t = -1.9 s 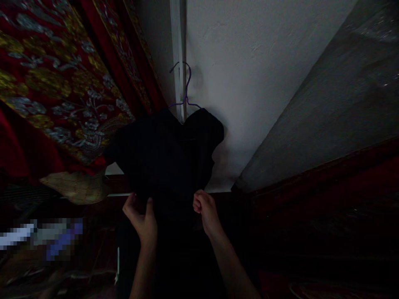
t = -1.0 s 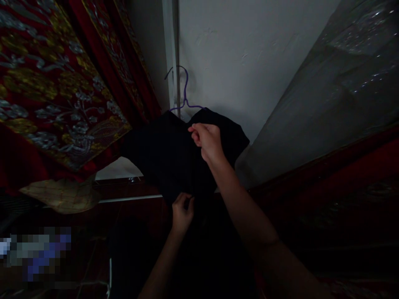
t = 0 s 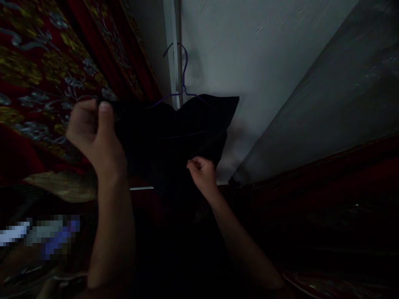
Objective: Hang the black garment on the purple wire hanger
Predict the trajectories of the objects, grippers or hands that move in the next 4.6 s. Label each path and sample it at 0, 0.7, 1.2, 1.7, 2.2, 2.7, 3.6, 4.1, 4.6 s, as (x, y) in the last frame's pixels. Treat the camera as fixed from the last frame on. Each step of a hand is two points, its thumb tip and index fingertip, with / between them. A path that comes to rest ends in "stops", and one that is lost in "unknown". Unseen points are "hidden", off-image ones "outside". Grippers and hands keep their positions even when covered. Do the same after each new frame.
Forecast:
black garment: (173, 162) (182, 214) (185, 221) (174, 194) (181, 189) (175, 191) (196, 175) (198, 173) (192, 177)
left hand: (102, 105)/(102, 109) (145, 177)/(149, 176) (172, 180)/(175, 171) (153, 184)/(153, 184) (150, 184)/(149, 192) (126, 184)/(122, 191) (150, 111)/(154, 110) (155, 105)/(154, 107) (132, 117)/(133, 126)
right hand: (188, 161)/(189, 169) (202, 186)/(201, 196) (180, 186)/(174, 189) (195, 130)/(197, 139) (204, 121)/(205, 129) (192, 130)/(197, 138) (256, 111)/(255, 102) unknown

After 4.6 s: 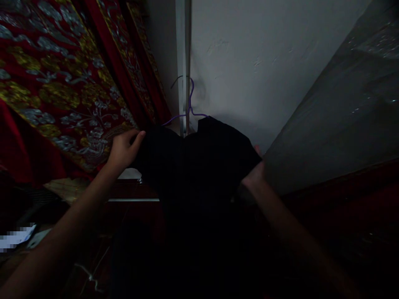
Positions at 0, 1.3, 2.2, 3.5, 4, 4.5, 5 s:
black garment: (195, 191) (205, 190) (155, 198) (199, 195) (185, 182) (187, 187) (172, 188)
purple wire hanger: (190, 113) (189, 88) (147, 132) (197, 130) (163, 105) (182, 112) (180, 115)
left hand: (144, 132)/(144, 139) (146, 114)/(169, 124) (120, 148)/(127, 140) (164, 178)/(160, 171) (143, 170)/(143, 165) (159, 184)/(156, 178) (156, 199)/(153, 193)
right hand: (249, 137)/(231, 145) (258, 177)/(228, 155) (212, 131)/(213, 141) (257, 143)/(253, 153) (245, 99)/(244, 116) (254, 134)/(246, 139) (178, 201)/(177, 206)

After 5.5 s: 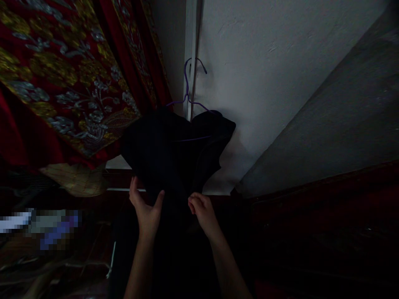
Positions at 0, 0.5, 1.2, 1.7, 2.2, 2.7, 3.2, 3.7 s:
black garment: (176, 179) (187, 179) (185, 170) (186, 177) (183, 174) (182, 217) (185, 222) (183, 196)
left hand: (164, 190)/(139, 176) (184, 203)/(188, 200) (193, 188)/(195, 186) (183, 115)/(183, 116) (122, 150)/(136, 149) (166, 179)/(169, 179) (179, 182)/(187, 184) (156, 180)/(154, 182)
right hand: (189, 198)/(191, 207) (187, 199)/(186, 211) (196, 128)/(195, 137) (193, 144)/(190, 154) (185, 189)/(184, 201) (190, 192)/(187, 200) (179, 190)/(182, 195) (204, 137)/(203, 139)

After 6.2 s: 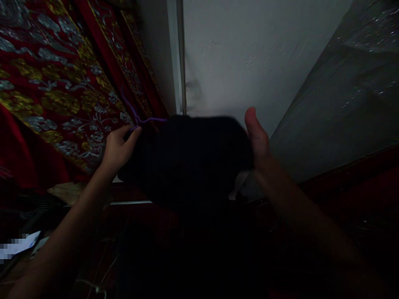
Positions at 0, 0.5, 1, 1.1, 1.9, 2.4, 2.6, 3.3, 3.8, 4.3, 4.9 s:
black garment: (190, 183) (157, 213) (192, 188) (198, 179) (178, 187) (177, 187) (177, 187) (179, 190) (189, 182) (185, 181) (185, 189)
purple wire hanger: (138, 122) (130, 158) (208, 100) (214, 89) (183, 119) stops
left hand: (140, 130)/(141, 138) (149, 121)/(166, 144) (141, 159)/(156, 169) (134, 161)/(155, 170) (171, 209)/(166, 201) (172, 225)/(170, 214) (169, 220)/(165, 209) (166, 209)/(147, 198) (189, 209)/(191, 211) (189, 199)/(191, 196) (177, 138)/(178, 139)
right hand: (239, 108)/(212, 135) (192, 156)/(190, 141) (263, 133)/(261, 136) (265, 125)/(264, 128) (201, 201)/(197, 206) (187, 205)/(188, 207) (185, 206)/(187, 211) (188, 205)/(188, 210) (189, 191)/(190, 201) (189, 131)/(189, 143) (185, 149)/(187, 160)

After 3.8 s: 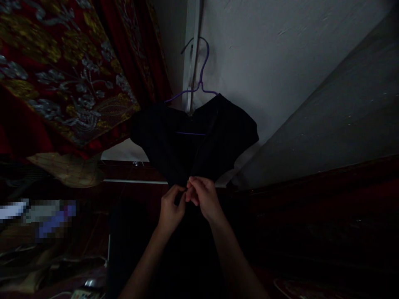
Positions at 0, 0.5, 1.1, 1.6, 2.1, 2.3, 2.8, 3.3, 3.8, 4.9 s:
black garment: (189, 166) (185, 164) (186, 172) (177, 163) (188, 221) (186, 220) (186, 189) (184, 188) (188, 179) (207, 173)
left hand: (185, 192)/(187, 195) (186, 182)/(189, 180) (185, 113)/(185, 114) unknown
right hand: (189, 174)/(188, 185) (197, 107)/(196, 122) (190, 129)/(190, 142) (179, 176)/(180, 187) (200, 175)/(181, 180) (179, 184)/(171, 181) (194, 132)/(196, 131) (195, 133)/(196, 116) (217, 132)/(218, 133) (247, 109)/(238, 119)

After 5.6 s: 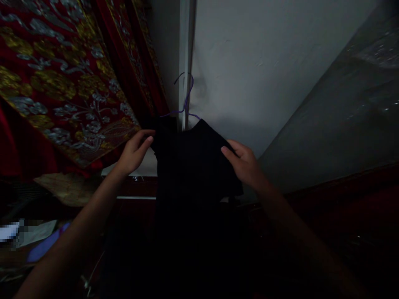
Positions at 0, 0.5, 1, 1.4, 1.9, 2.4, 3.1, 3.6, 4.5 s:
black garment: (190, 187) (183, 207) (155, 231) (158, 223) (172, 183) (188, 189) (192, 181) (192, 177) (175, 183)
purple wire hanger: (186, 110) (159, 142) (140, 174) (131, 171) (160, 98) (175, 108) stops
left hand: (151, 138)/(154, 133) (155, 131)/(156, 132) (159, 168)/(168, 157) (145, 147)/(156, 163) (112, 149)/(106, 132) (203, 129)/(199, 123) (172, 158)/(153, 151) (170, 181)/(169, 181) (172, 197)/(170, 198)
right hand: (221, 147)/(215, 145) (209, 215)/(199, 204) (179, 244)/(167, 213) (198, 173)/(197, 179) (222, 116)/(218, 120) (227, 132)/(223, 138) (241, 131)/(235, 133) (233, 159)/(240, 153) (178, 199)/(177, 207)

